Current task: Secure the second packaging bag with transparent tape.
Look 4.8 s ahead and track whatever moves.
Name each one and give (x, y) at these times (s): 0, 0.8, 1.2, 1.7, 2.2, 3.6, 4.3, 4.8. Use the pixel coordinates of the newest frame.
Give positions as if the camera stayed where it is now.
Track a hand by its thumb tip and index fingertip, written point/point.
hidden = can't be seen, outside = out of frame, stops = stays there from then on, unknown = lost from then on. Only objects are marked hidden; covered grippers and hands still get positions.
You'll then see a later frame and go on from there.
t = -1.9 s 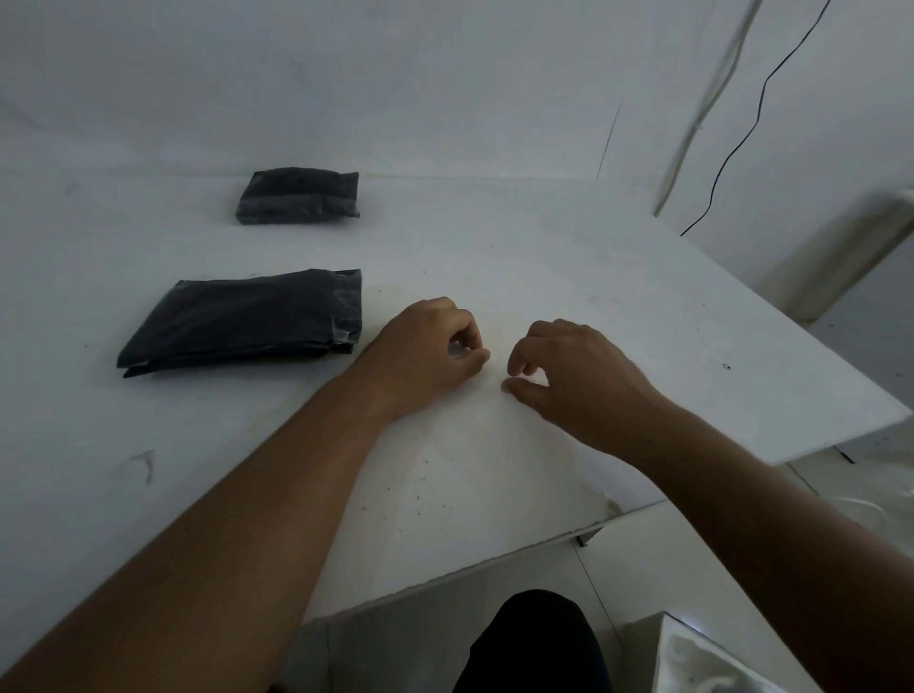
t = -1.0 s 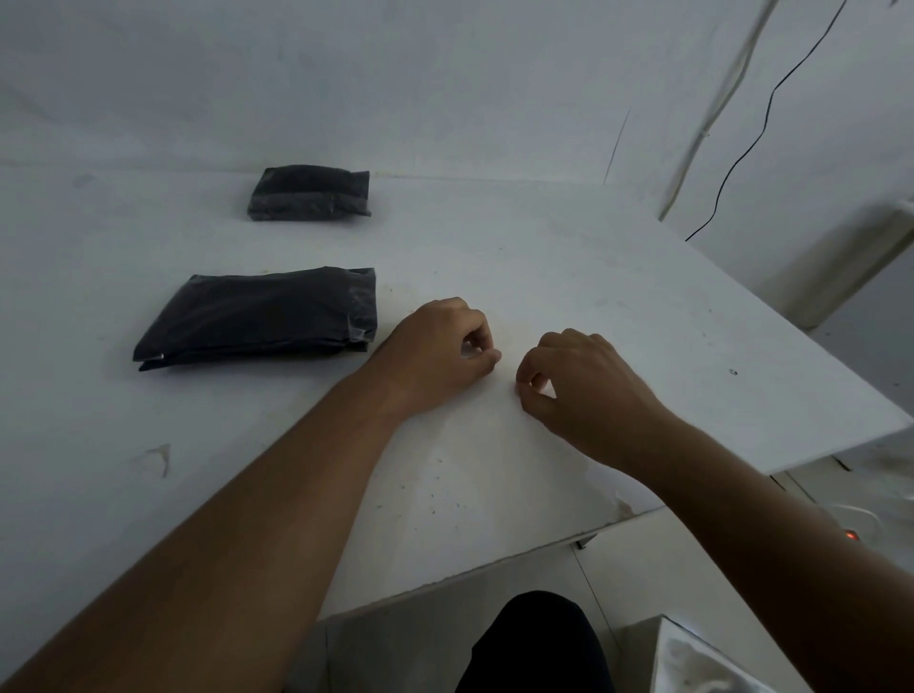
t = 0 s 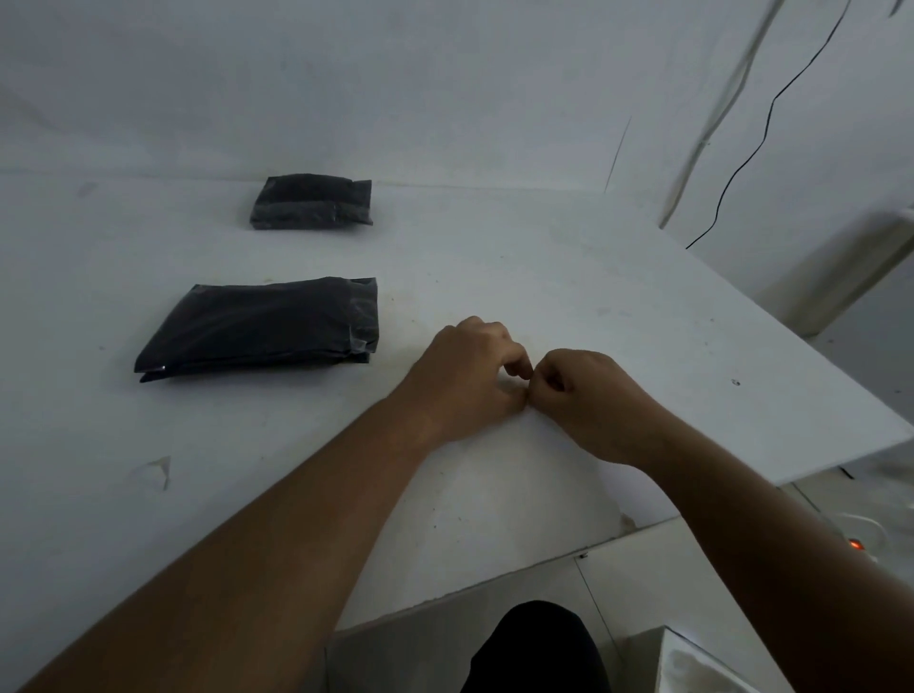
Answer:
strip of transparent tape: hidden hidden hidden hidden hidden (537, 271) (505, 201) (478, 148)
left hand: (529, 387)/(529, 379) (538, 379)/(526, 385) (532, 369)/(526, 379) (536, 363)/(531, 372) (541, 387)/(534, 373) (529, 258)/(517, 266) (498, 171)/(491, 183) (449, 86)/(440, 105)
right hand: (537, 379)/(553, 399) (540, 398)/(541, 387) (547, 385)/(549, 388) (565, 387)/(571, 394) (566, 385)/(570, 387) (546, 273)/(546, 276) (491, 235)/(496, 217) (488, 231)/(488, 238)

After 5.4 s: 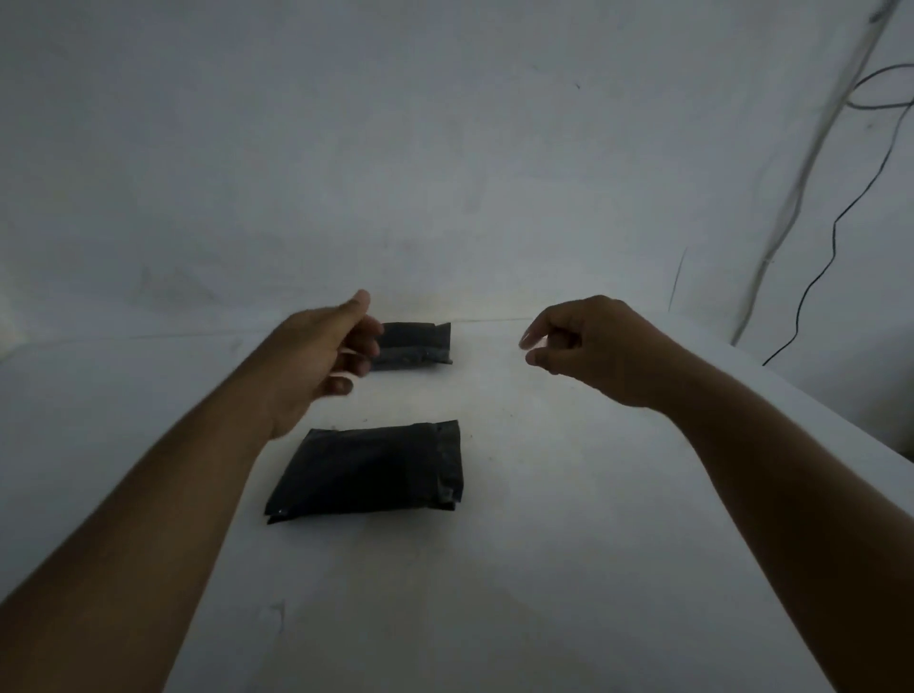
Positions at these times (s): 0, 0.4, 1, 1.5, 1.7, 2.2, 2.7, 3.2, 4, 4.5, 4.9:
strip of transparent tape: hidden hidden (574, 475) (535, 587) (524, 568) (364, 512) (333, 489) (351, 494) (357, 494) (360, 496) (362, 500)
left hand: (366, 295)/(382, 335) (581, 501)/(525, 419) (597, 489)/(592, 502) (541, 550)/(536, 569) (507, 572)/(511, 595) (272, 514)/(276, 534) (234, 495)/(237, 504) (256, 483)/(258, 495) (268, 483)/(261, 504) (274, 486)/(269, 500) (272, 489)/(263, 506)
right hand: (531, 355)/(527, 353) (602, 428)/(586, 405) (667, 355)/(619, 393) (541, 488)/(518, 481) (530, 500)/(519, 465) (488, 440)/(482, 441) (423, 469)/(422, 492) (442, 476)/(444, 506) (440, 480)/(453, 505) (443, 486)/(460, 507) (441, 481)/(448, 495)

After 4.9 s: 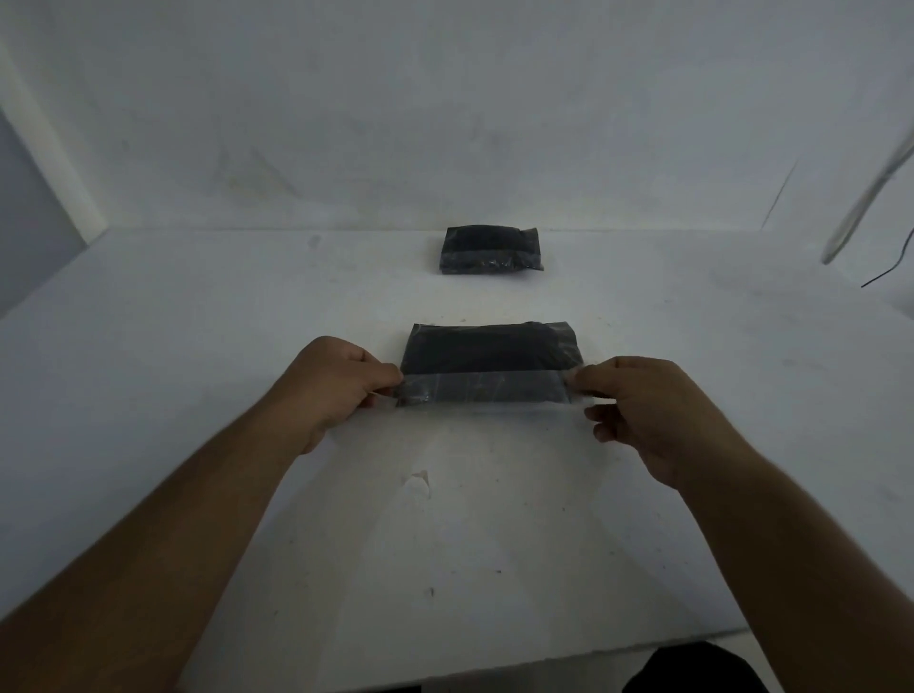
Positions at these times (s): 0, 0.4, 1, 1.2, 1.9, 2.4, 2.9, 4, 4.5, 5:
black plastic packaging bag: (493, 363) (490, 364) (492, 368) (493, 367) (506, 372) (504, 374) (523, 378) (532, 342) (539, 353) (551, 362)
strip of transparent tape: (487, 389) (485, 392) (485, 396) (486, 400) (496, 393) (495, 404) (514, 402) hidden hidden (534, 299)
left hand: (398, 374)/(388, 389) (394, 375)/(385, 394) (395, 376)/(373, 397) (399, 383)/(382, 376) (413, 365)/(399, 362) (394, 344)/(386, 304) (455, 442)/(480, 350) (449, 303)/(465, 293) (454, 307)/(471, 311) (448, 306)/(474, 298)
right hand: (570, 375)/(574, 389) (567, 382)/(569, 394) (569, 395)/(573, 402) (572, 400)/(585, 404) (583, 377)/(595, 374) (590, 394)/(593, 383) (622, 397)/(613, 336) (604, 305)/(590, 310) (600, 315)/(580, 307) (606, 320)/(585, 313)

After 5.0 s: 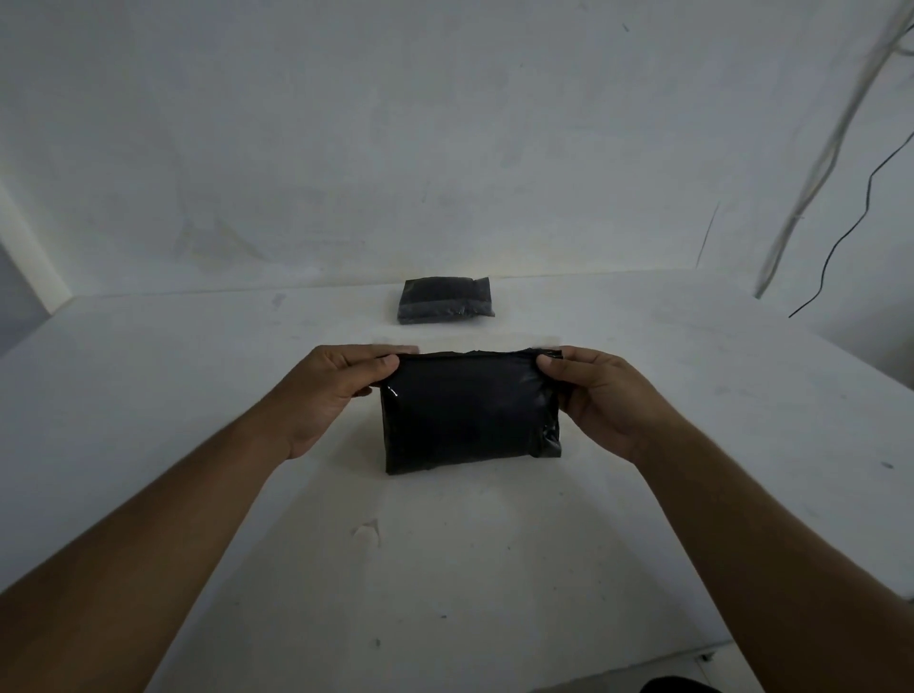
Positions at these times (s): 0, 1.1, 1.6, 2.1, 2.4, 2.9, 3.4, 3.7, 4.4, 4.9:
black plastic packaging bag: (471, 409) (477, 439) (479, 448) (470, 446) (465, 440) (465, 445) (492, 433) (500, 435) (513, 436) (510, 446)
strip of transparent tape: (473, 347) (476, 376) (481, 395) (502, 389) (497, 391) (468, 411) (481, 396) (490, 396) (498, 396) (482, 393)
left hand: (392, 358)/(417, 350) (383, 382)/(406, 377) (423, 389)/(404, 403) (498, 385)/(492, 384) (486, 377)/(488, 383) (446, 404)/(448, 399) (442, 377)/(431, 359) (439, 381)/(436, 391) (437, 388)/(442, 384) (438, 378)/(443, 381)
right hand: (540, 363)/(523, 357) (556, 384)/(557, 373) (556, 359)/(573, 395) (525, 390)/(551, 388) (537, 369)/(536, 362) (495, 400)/(507, 399) (517, 397)/(531, 394) (527, 396)/(541, 397) (543, 398)/(554, 401) (452, 386)/(467, 393)

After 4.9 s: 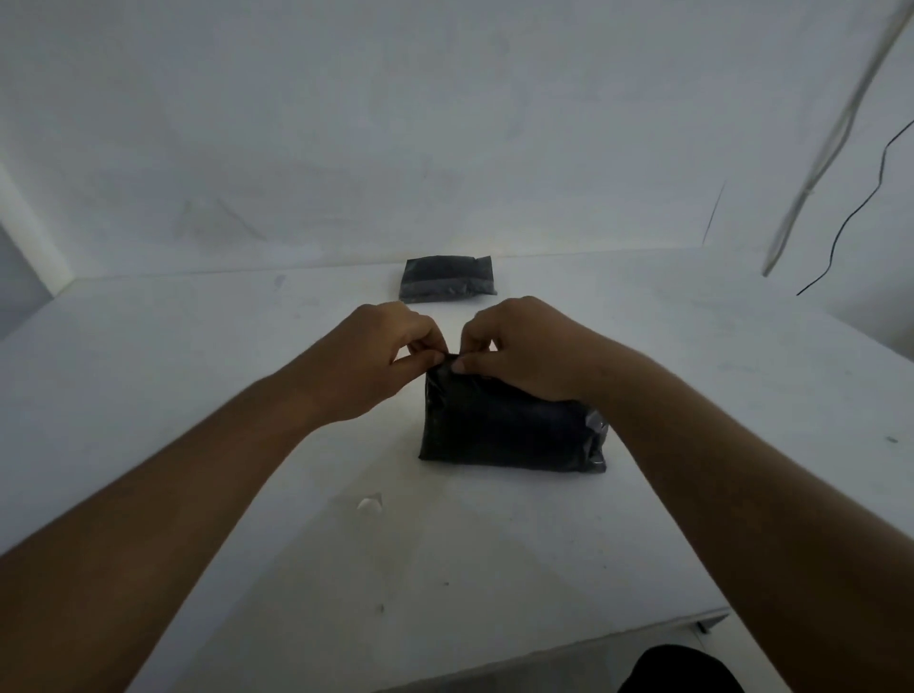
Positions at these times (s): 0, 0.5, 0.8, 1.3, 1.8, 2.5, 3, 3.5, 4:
black plastic packaging bag: (511, 420) (471, 409) (469, 411) (449, 410) (480, 412) (473, 384) (459, 418) (439, 412) (444, 416)
strip of transparent tape: (483, 368) (466, 365) (479, 368) (475, 365) (479, 371) (474, 346) hidden hidden hidden
left hand: (439, 353)/(444, 356) (392, 348)/(398, 352) (462, 369)/(461, 341) (455, 367)/(454, 367) (397, 369)/(407, 368) (400, 349)/(401, 351) (526, 338)/(511, 329) (481, 310)/(472, 330) (515, 316)/(479, 344)
right hand: (453, 361)/(468, 368) (515, 360)/(528, 368) (502, 370)/(514, 377) (540, 360)/(550, 361) (560, 362)/(554, 374) (552, 346)/(562, 366) (525, 331)/(512, 362) (529, 396)/(516, 409) (520, 383)/(528, 419)

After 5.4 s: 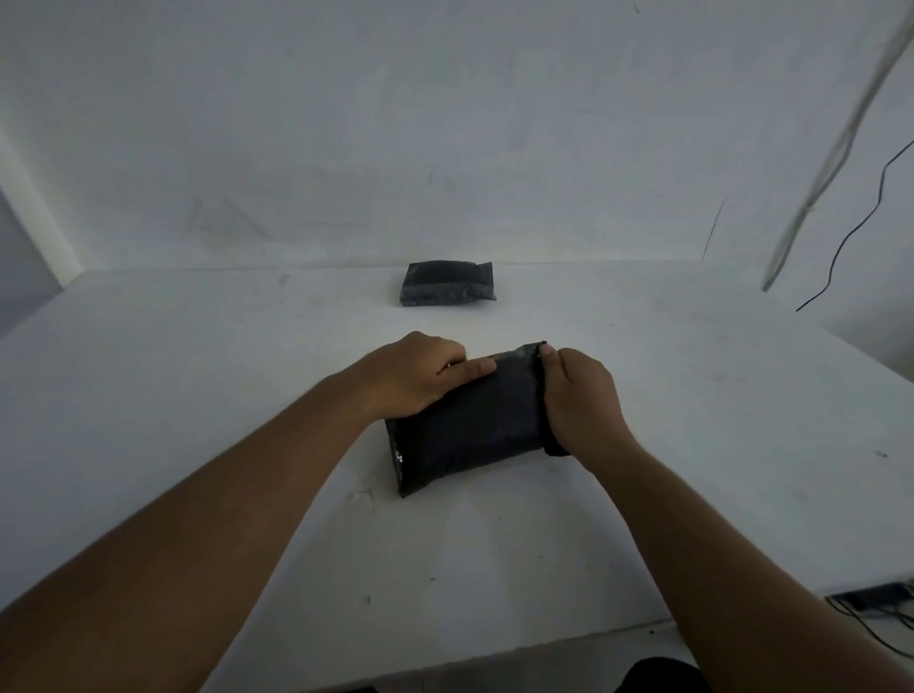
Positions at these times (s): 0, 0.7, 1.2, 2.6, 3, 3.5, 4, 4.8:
black plastic packaging bag: (474, 416) (480, 385) (473, 387) (470, 423) (459, 426) (447, 398) (405, 382) (298, 292)
left hand: (492, 359)/(441, 387) (401, 297)/(398, 359) (388, 298)/(388, 359) (440, 377)/(434, 340) (431, 417)/(431, 354) (407, 416)/(410, 399) (423, 431)/(431, 365) (308, 312)/(320, 276)
right hand: (555, 342)/(555, 385) (578, 336)/(564, 377) (565, 332)/(560, 374) (509, 342)/(514, 329) (497, 388)/(499, 350) (487, 431)/(474, 410) (460, 403)/(451, 377) (435, 355)/(441, 332)

